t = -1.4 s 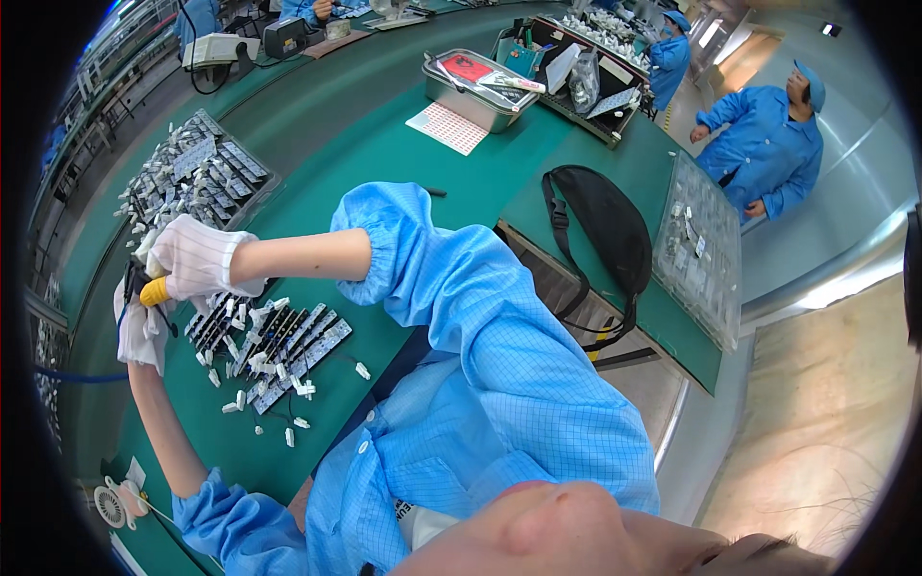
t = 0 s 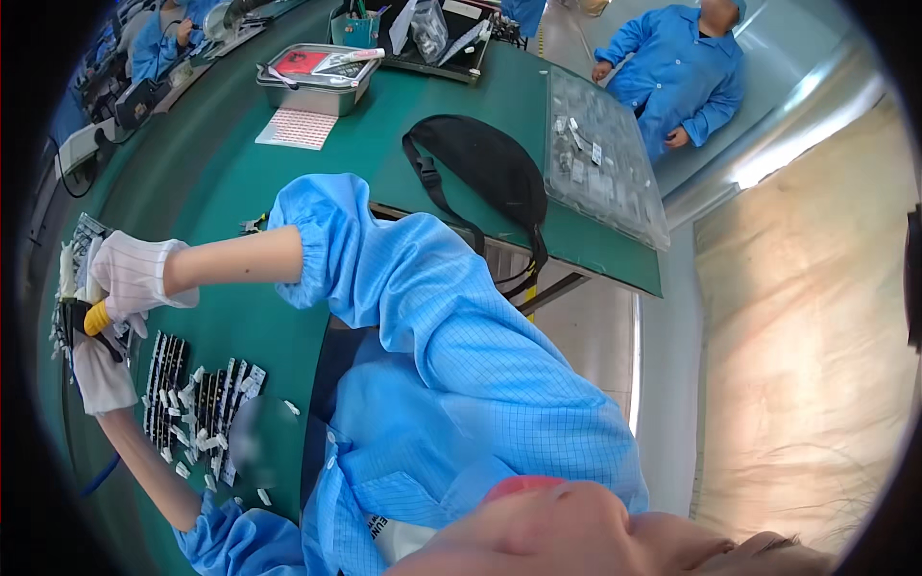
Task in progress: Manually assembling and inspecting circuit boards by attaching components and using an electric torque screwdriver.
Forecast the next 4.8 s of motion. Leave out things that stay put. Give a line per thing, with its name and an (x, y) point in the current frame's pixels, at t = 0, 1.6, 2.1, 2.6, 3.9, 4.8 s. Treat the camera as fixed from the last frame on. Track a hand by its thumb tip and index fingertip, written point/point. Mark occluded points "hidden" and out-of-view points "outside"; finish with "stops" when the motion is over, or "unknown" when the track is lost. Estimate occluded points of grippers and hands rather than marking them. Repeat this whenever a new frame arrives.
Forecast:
left hand: (107, 323)/(105, 311) (53, 315)/(44, 281) unknown
right hand: (102, 319)/(117, 323) (88, 390)/(58, 331) (130, 426)/(79, 368) (116, 471)/(72, 410) (178, 505)/(110, 440) (125, 411)/(66, 376)

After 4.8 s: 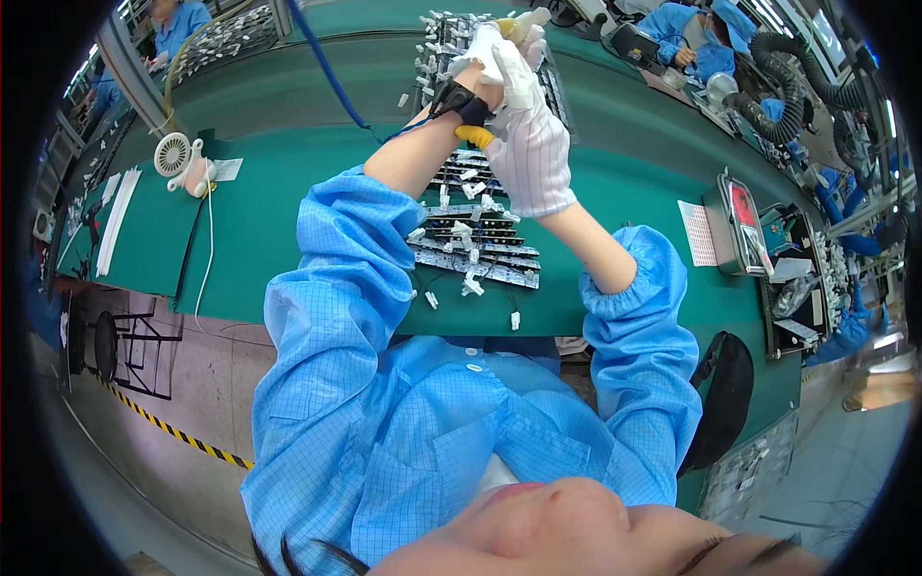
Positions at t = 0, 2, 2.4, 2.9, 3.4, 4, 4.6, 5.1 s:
left hand: (511, 28)/(533, 27) (487, 19)/(507, 16) (505, 30)/(534, 27) (510, 38)/(542, 39) (520, 49)/(547, 49) (524, 68)/(553, 54) (468, 27)/(489, 27) (362, 242)/(373, 207)
right hand: (476, 131)/(519, 60) (513, 76)/(536, 21) (487, 124)/(506, 51) (508, 142)/(532, 71) (514, 133)/(517, 88) (489, 149)/(451, 123) (460, 183)/(444, 173) (366, 212)/(324, 178)

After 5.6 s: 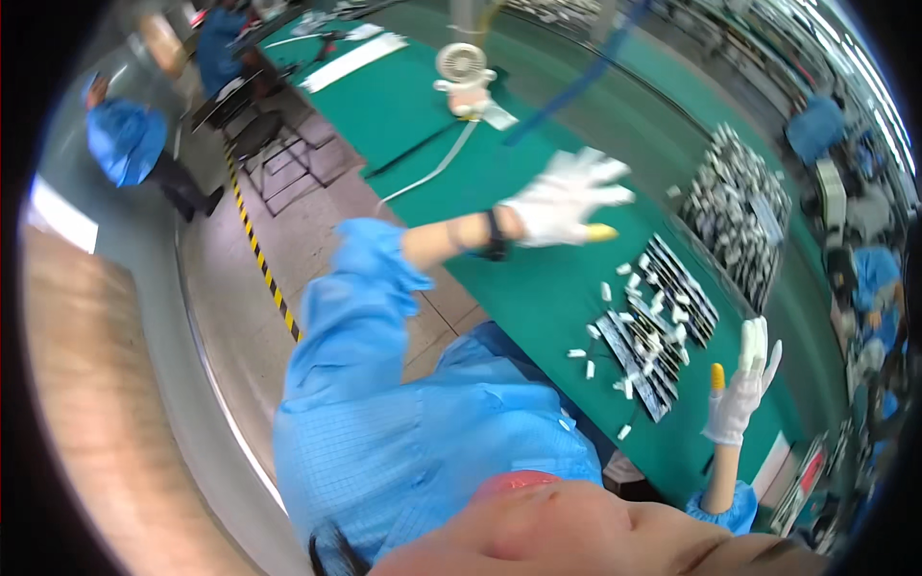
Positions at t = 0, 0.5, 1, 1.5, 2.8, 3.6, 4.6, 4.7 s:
long white LED circuit board with wires: (686, 275) (686, 275) (686, 275) (683, 295) (694, 257) (669, 294) (657, 321) (658, 321)
short white LED circuit board piece: hidden hidden hidden hidden (743, 303) (743, 314) (751, 321) (752, 321)
left hand: (610, 236)/(628, 197) (544, 204)/(571, 168) (654, 282)/(675, 259) (663, 253)/(671, 262) (679, 214)/(685, 224) (675, 267)/(682, 233) (660, 278)/(671, 238) (661, 278)/(671, 237)
right hand: (722, 365)/(746, 326) (717, 380)/(742, 357) (726, 477)/(748, 445) (710, 345)/(715, 310) (748, 322)/(747, 305) (758, 332)/(749, 316) (765, 345)/(760, 325) (765, 345)/(761, 325)

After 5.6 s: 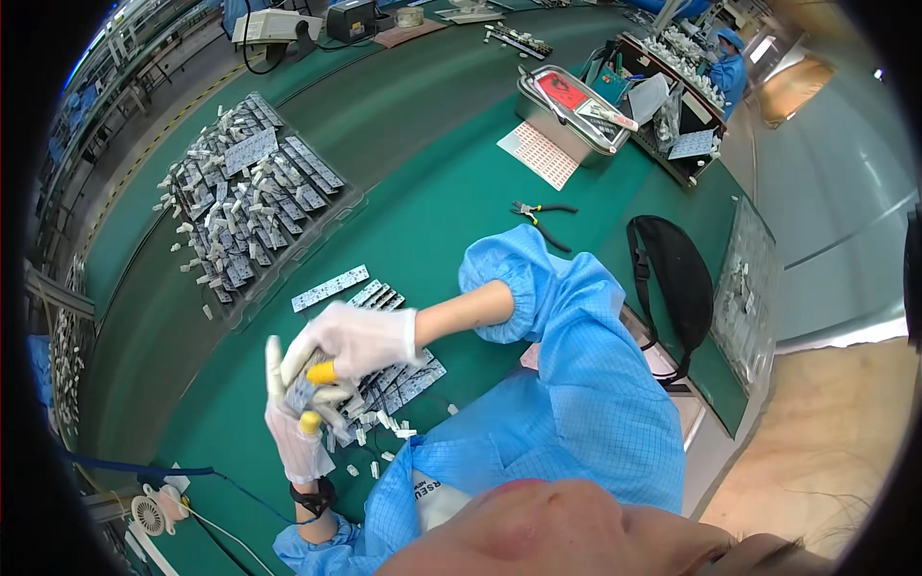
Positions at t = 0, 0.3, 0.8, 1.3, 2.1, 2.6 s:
long white LED circuit board with wires: (330, 288) (330, 288) (330, 288) (330, 288) (365, 325) (343, 342)
short white LED circuit board piece: (303, 389) (472, 84) hidden hidden hidden hidden
left hand: (306, 407)/(271, 342) (233, 416)/(227, 356) (240, 398)/(245, 350) (222, 381)/(238, 339) (298, 395)/(266, 356) (292, 396)/(262, 366)
right hand: (310, 377)/(282, 369) (480, 122)/(463, 129) (369, 247)/(347, 226) (332, 289)/(308, 266) (338, 315)/(328, 303) (297, 299)/(303, 128)

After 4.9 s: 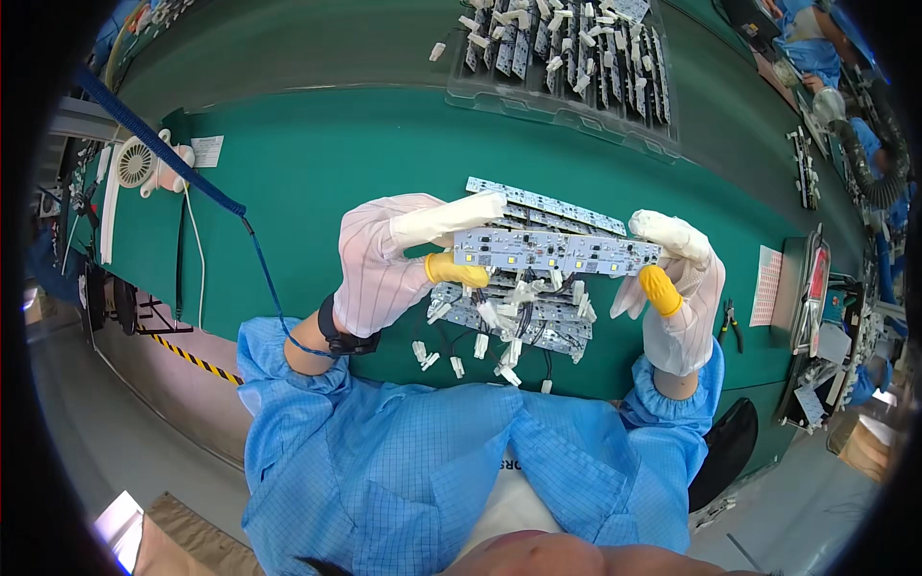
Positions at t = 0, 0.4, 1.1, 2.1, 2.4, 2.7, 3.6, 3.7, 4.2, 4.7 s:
left hand: (478, 276)/(466, 211) (484, 288)/(472, 211) (477, 292)/(464, 208) (484, 289)/(479, 205) (478, 276)/(479, 209) (474, 270)/(471, 206) (462, 248)/(446, 175) (462, 245)/(447, 173) (480, 263)/(463, 193) (492, 276)/(490, 189)
right hand: (653, 265)/(640, 213) (651, 273)/(633, 222) (649, 281)/(638, 228) (648, 284)/(634, 225) (640, 282)/(637, 231) (641, 285)/(636, 233) (620, 299)/(617, 239) (627, 299)/(619, 232) (640, 273)/(624, 222) (648, 270)/(630, 220)

